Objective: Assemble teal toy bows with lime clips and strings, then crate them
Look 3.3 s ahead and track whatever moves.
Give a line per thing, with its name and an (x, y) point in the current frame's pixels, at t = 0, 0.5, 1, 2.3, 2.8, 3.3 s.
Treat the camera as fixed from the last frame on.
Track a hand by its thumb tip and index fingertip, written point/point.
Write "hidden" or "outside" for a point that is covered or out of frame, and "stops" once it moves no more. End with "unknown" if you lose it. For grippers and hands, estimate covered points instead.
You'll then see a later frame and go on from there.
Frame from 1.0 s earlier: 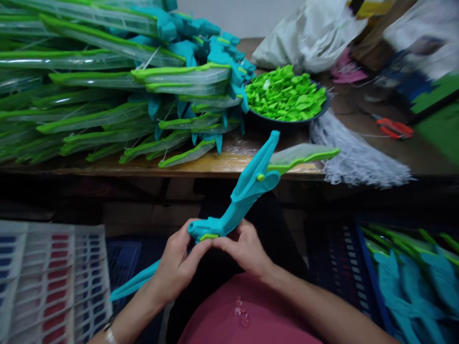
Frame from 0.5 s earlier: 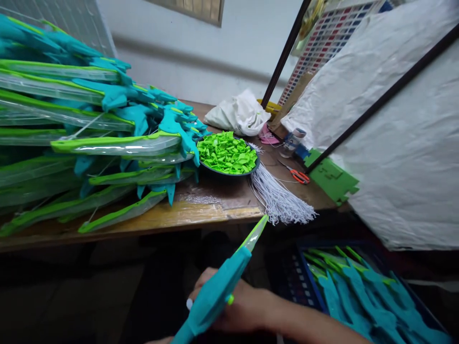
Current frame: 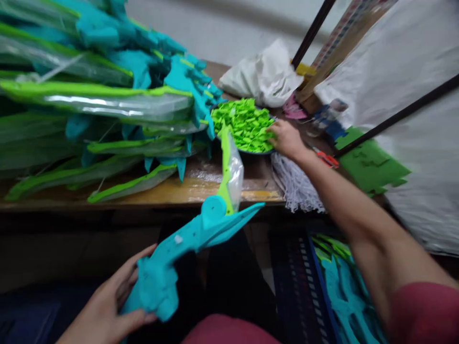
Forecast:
teal toy bow with lime limbs: (156, 281) (168, 265) (184, 272) (184, 289) (180, 293) (177, 297)
small lime plastic clip: hidden (280, 129) (197, 288) (186, 305) (176, 308) (166, 310)
left hand: (158, 308)/(154, 251) (166, 274)/(158, 247) (189, 285)/(177, 258) (189, 296)/(181, 280) unknown
right hand: (269, 135)/(269, 135) (280, 137)/(277, 123) (208, 287)/(205, 287) (204, 288)/(204, 277) (286, 202)/(282, 202) (290, 209)/(283, 209)

